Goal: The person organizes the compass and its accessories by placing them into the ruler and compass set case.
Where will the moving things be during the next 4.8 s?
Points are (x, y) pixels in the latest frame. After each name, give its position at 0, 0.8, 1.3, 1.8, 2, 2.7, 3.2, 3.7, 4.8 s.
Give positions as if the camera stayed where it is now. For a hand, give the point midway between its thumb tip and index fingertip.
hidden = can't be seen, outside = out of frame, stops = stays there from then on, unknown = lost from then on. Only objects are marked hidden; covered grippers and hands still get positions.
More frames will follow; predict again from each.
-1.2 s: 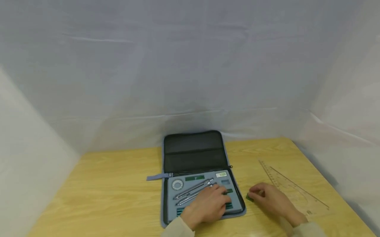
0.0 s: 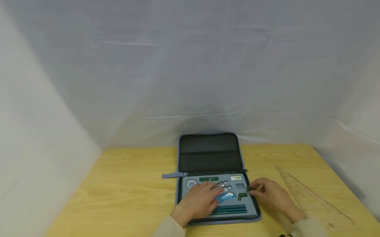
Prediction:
green pencil sharpener: (249, 189) (239, 185) stops
left hand: (215, 192) (199, 191) (203, 191) (227, 188) (228, 189) (227, 189) (227, 190) (224, 183) (185, 178)
right hand: (243, 188) (232, 183) (233, 183) (236, 181) (236, 182) (236, 182) (236, 183) (238, 181) (240, 179)

